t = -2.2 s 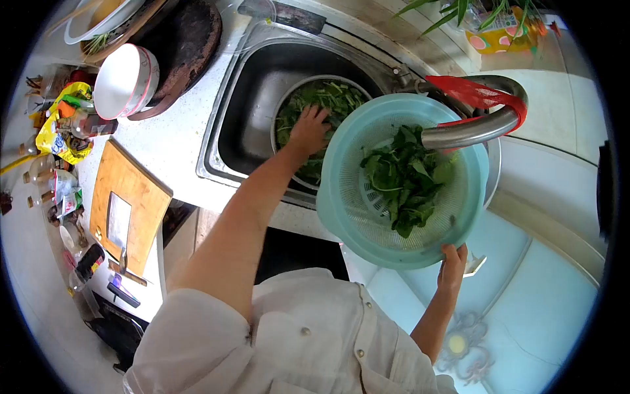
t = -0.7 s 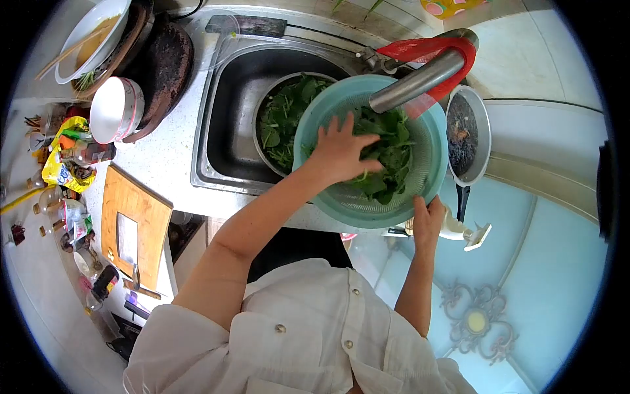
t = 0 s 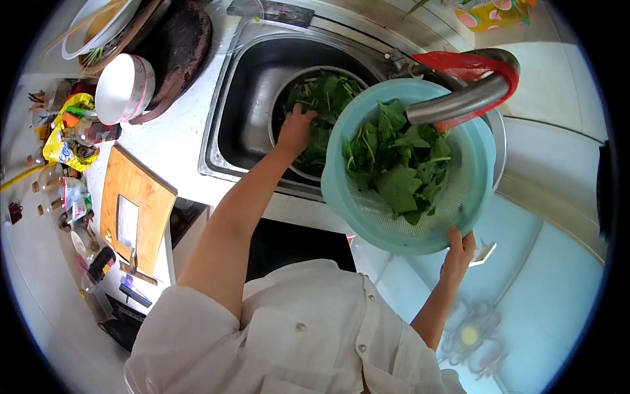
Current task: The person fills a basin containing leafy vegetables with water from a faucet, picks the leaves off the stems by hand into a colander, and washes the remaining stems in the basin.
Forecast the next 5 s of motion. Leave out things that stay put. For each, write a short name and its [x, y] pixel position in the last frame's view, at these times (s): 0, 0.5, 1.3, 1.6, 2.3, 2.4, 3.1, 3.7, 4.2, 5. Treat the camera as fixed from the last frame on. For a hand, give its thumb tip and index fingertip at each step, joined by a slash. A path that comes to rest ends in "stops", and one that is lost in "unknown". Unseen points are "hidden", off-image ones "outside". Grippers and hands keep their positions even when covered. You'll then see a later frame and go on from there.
light blue plastic colander: [408, 166] [408, 166] [419, 169] [418, 172] [415, 176] [416, 177] [415, 174] [395, 166] [406, 170] [409, 175]
bunch of leafy greens with stems: [320, 110] [305, 111] [322, 112] [311, 114] [316, 111] [317, 108] [327, 117] [306, 119] [316, 111] [307, 114]
left hand: [305, 132]/[316, 116] [329, 119]/[339, 98] [313, 133]/[317, 103] [339, 134]/[346, 109] [322, 135]/[334, 130] [324, 129]/[340, 122] [319, 118]/[319, 102] [378, 188]/[387, 157] [320, 137]/[327, 120] [337, 123]/[347, 117]
right hand: [454, 229]/[454, 221] [454, 230]/[455, 219] [462, 235]/[462, 231] [460, 239]/[460, 234] [456, 241]/[458, 233] [458, 242]/[458, 235] [455, 237]/[457, 231] [436, 221]/[438, 211] [446, 231]/[449, 220] [451, 237]/[455, 226]

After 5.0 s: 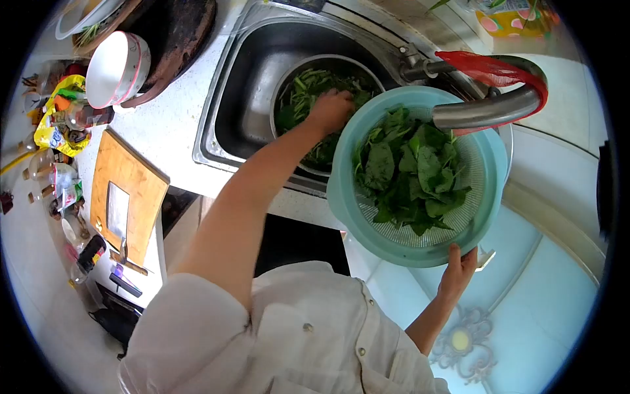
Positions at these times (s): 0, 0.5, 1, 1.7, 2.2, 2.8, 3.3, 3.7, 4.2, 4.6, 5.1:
bunch of leafy greens with stems: [313, 103] [326, 104] [328, 107] [325, 99] [325, 99] [334, 115] [334, 111] [336, 108] [334, 107] [335, 110] [330, 111]
left hand: [344, 116]/[354, 110] [303, 140]/[319, 116] [320, 119]/[321, 96] [377, 156]/[385, 130] [354, 126]/[359, 118] [341, 79]/[331, 78] [335, 119]/[328, 108] [326, 103]/[321, 97] [342, 86]/[332, 81] [345, 93]/[331, 87] [337, 96]/[317, 79]
right hand: [456, 245]/[460, 233] [452, 241]/[456, 229] [450, 244]/[457, 228] [444, 237]/[454, 222] [443, 233]/[447, 222] [441, 246]/[449, 232] [444, 252]/[452, 237] [443, 251]/[452, 237] [442, 248]/[450, 234] [448, 245]/[453, 236] [448, 248]/[454, 236]

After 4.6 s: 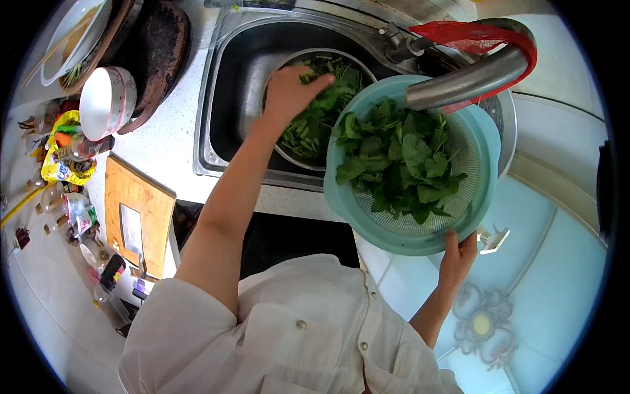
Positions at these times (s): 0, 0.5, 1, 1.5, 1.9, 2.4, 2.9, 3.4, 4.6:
light blue plastic colander: [412, 165] [411, 169] [411, 169] [412, 165] [398, 156] [385, 152] [371, 159] [359, 161] [277, 117]
bunch of leafy greens with stems: [319, 104] [316, 106] [317, 97] [319, 100] [304, 105] stops
left hand: [328, 86]/[314, 82] [321, 90]/[300, 75] [307, 120]/[301, 106] [308, 98]/[298, 94] [424, 191]/[419, 147] [396, 175]/[405, 154] [374, 168]/[376, 145] [357, 180]/[356, 172] [234, 192]/[230, 173]
right hand: [455, 230]/[459, 219] [454, 233]/[460, 220] [454, 234]/[459, 222] [452, 235]/[461, 219] [441, 217]/[448, 202] [426, 211]/[430, 197] [410, 209]/[417, 188] [400, 202]/[400, 183] [234, 140]/[251, 99]

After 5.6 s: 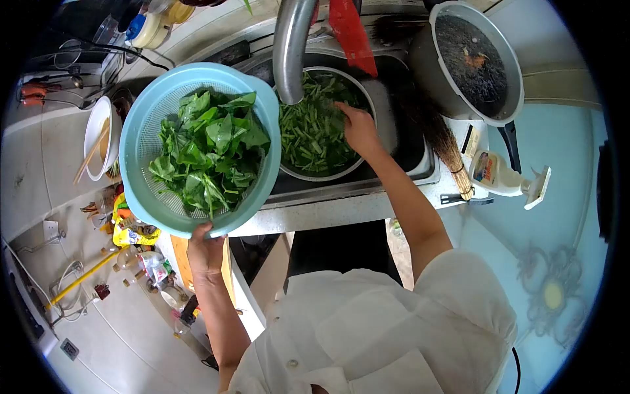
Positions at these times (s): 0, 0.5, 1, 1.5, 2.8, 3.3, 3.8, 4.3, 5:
light blue plastic colander: [200, 150] [203, 152] [202, 150] [206, 148] [231, 145] [213, 147] stops
bunch of leafy greens with stems: [315, 126] [314, 128] [314, 130] [321, 129] [333, 130] [325, 123] stops
left hand: [207, 223]/[204, 217] [208, 225]/[206, 218] [207, 225]/[205, 218] [209, 223]/[206, 216] [231, 214]/[226, 201] [215, 220]/[212, 210] stops
right hand: [344, 122]/[337, 103] [329, 126]/[324, 119] [330, 136]/[329, 133] [317, 129]/[331, 115] [244, 180]/[240, 147] [359, 102]/[354, 94] [336, 116]/[335, 103] [321, 130]/[330, 125] [342, 125]/[334, 106]

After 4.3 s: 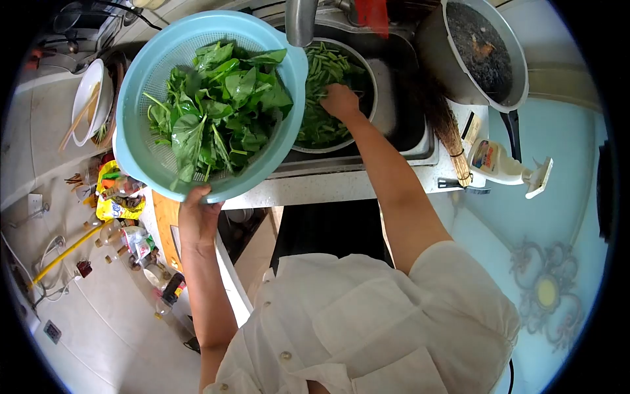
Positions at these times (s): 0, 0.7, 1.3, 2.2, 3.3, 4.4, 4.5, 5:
light blue plastic colander: [211, 106] [208, 103] [208, 101] [208, 99] [211, 97] [212, 96] [213, 98] [235, 102]
bunch of leafy greens with stems: [327, 95] [327, 95] [326, 98] [326, 97] [328, 96] [330, 98] [329, 97] [356, 97]
left hand: [203, 184]/[201, 179] [201, 182]/[198, 175] [200, 182]/[197, 176] [199, 179]/[195, 173] [203, 178]/[199, 170] [204, 173]/[199, 165] [207, 174]/[203, 169] [225, 175]/[223, 164]
right hand: [321, 102]/[330, 98] [343, 98]/[336, 79] [312, 86]/[326, 82] [328, 87]/[333, 79] [339, 110]/[333, 96] [344, 91]/[343, 86] [357, 86]/[357, 82] [217, 120]/[213, 89]

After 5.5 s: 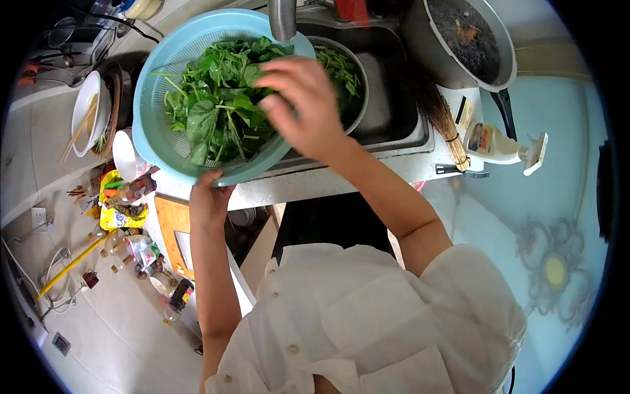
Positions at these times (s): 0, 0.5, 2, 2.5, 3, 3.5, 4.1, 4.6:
light blue plastic colander: [222, 98] [203, 96] [201, 95] [201, 96] [203, 93] stops
bunch of leafy greens with stems: [341, 77] [323, 84] [320, 86] [320, 87] [325, 87] [320, 90] stops
left hand: [217, 171]/[214, 161] [198, 174]/[193, 166] [194, 175]/[190, 167] [194, 174]/[189, 166] [193, 173]/[189, 166] [195, 170]/[189, 163] [197, 167]/[192, 162] [199, 165]/[196, 160]
right hand: [271, 106]/[263, 80] [304, 125]/[308, 113] [321, 107]/[327, 104] [332, 113]/[338, 110] [289, 112]/[301, 108] [334, 104]/[330, 87] [332, 108]/[335, 103] [341, 85]/[339, 69]

